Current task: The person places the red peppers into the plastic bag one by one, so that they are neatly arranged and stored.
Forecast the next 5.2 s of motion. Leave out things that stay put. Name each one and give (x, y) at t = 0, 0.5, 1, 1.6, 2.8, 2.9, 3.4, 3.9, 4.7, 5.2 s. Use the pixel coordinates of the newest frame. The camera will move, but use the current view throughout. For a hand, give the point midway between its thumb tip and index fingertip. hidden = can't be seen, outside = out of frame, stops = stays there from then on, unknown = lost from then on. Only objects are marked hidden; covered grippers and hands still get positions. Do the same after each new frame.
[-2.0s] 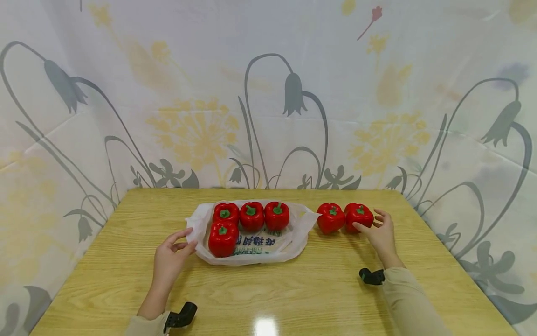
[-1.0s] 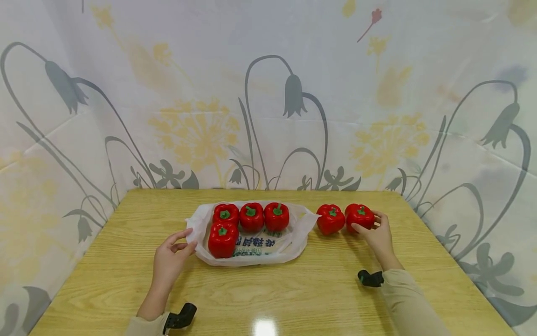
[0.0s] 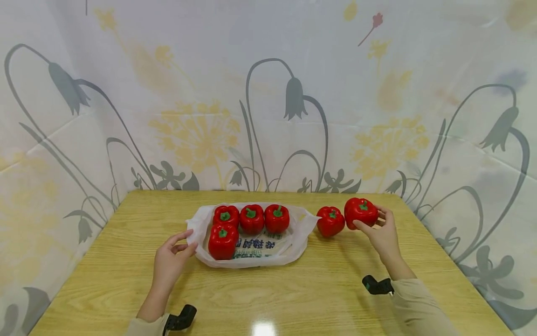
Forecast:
red bell pepper: (361, 214) (361, 215) (354, 218) (346, 219) (317, 225) (314, 225) (300, 226) (286, 231) (264, 236) (257, 239)
right hand: (367, 211) (368, 212) (361, 215) (352, 217) (324, 224) (321, 224) (306, 226) (293, 228) (269, 235) (261, 237)

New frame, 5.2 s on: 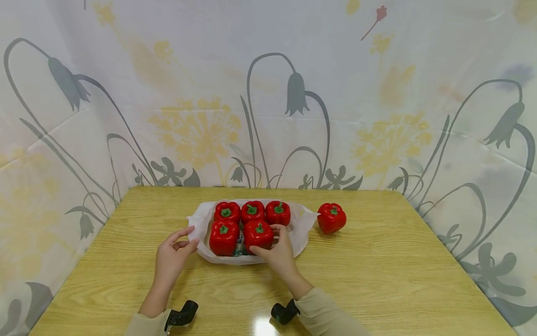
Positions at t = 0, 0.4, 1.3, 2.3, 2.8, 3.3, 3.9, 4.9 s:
right hand: (262, 234) (260, 237) (269, 235) (292, 234) (306, 232) (317, 231) (330, 226) (339, 219)

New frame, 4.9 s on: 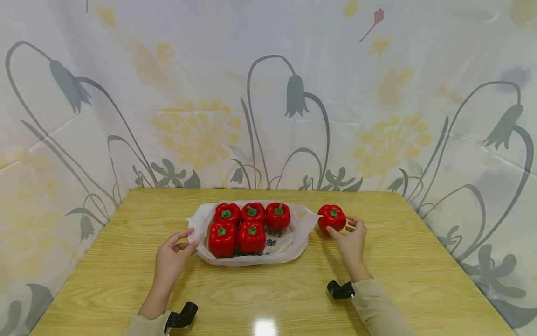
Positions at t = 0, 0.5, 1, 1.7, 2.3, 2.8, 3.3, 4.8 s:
red bell pepper: (331, 218) (332, 218) (333, 218) (338, 212) (337, 211) (332, 209) (319, 209) (284, 229)
right hand: (339, 221) (338, 219) (339, 218) (345, 213) (344, 212) (342, 211) (330, 211) (293, 227)

